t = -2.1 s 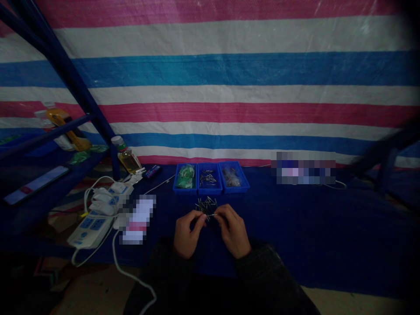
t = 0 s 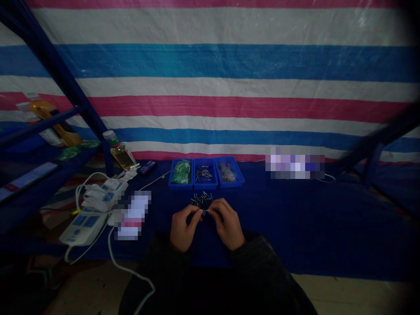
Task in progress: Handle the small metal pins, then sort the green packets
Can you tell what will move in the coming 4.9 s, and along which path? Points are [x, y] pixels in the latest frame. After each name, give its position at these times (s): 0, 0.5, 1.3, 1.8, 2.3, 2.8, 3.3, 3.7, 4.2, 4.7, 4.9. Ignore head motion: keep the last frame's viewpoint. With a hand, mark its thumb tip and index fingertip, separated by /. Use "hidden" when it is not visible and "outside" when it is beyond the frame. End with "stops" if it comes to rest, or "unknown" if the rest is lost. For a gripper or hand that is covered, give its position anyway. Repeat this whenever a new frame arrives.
small metal pin: [205, 211] [210, 183] hidden hidden hidden hidden hidden hidden hidden hidden hidden
small metal pin: hidden hidden hidden [214, 196] [211, 205] [206, 214] stops
right hand: [212, 210]/[209, 213] [216, 186]/[213, 186] [216, 203]/[212, 190] [216, 204]/[213, 193] [215, 206]/[211, 203] [209, 214]/[208, 217] [210, 213]/[206, 216] stops

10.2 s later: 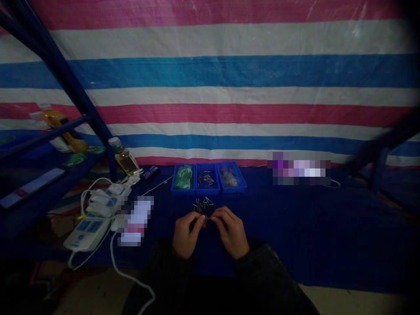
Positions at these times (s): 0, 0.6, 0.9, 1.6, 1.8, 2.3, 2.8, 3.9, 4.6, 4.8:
small metal pin: [209, 218] [208, 221] [208, 220] [208, 218] [209, 215] [208, 216] [208, 217] [210, 218] [220, 193] [216, 179]
left hand: [204, 216]/[206, 227] [207, 219]/[208, 230] [206, 219]/[207, 229] [203, 216]/[205, 226] [203, 216]/[205, 226] [203, 215]/[205, 226] [204, 216]/[206, 227] [206, 217]/[207, 228] [197, 212]/[201, 221] [196, 212]/[200, 221]
right hand: [215, 217]/[211, 221] [209, 222]/[208, 229] [213, 221]/[207, 226] [215, 217]/[211, 223] [217, 216]/[212, 218] [216, 217]/[212, 220] [215, 218]/[211, 222] [216, 216]/[212, 219] [224, 192]/[222, 194] [219, 179]/[218, 180]

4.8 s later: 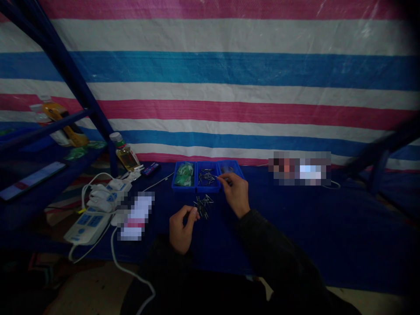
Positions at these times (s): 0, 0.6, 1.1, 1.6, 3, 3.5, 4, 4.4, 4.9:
left hand: [196, 209]/[199, 218] [190, 208]/[191, 208] [197, 214]/[194, 216] [195, 215]/[195, 218] [198, 219]/[201, 220] [199, 218]/[200, 214] [202, 219]/[205, 219] [202, 219]/[206, 222] [204, 220]/[207, 222]
right hand: [220, 177]/[219, 179] [211, 215]/[209, 216] [208, 218]/[210, 219] [211, 216]/[210, 218] [211, 214]/[209, 216] [214, 211]/[211, 213] [211, 218]/[207, 220] stops

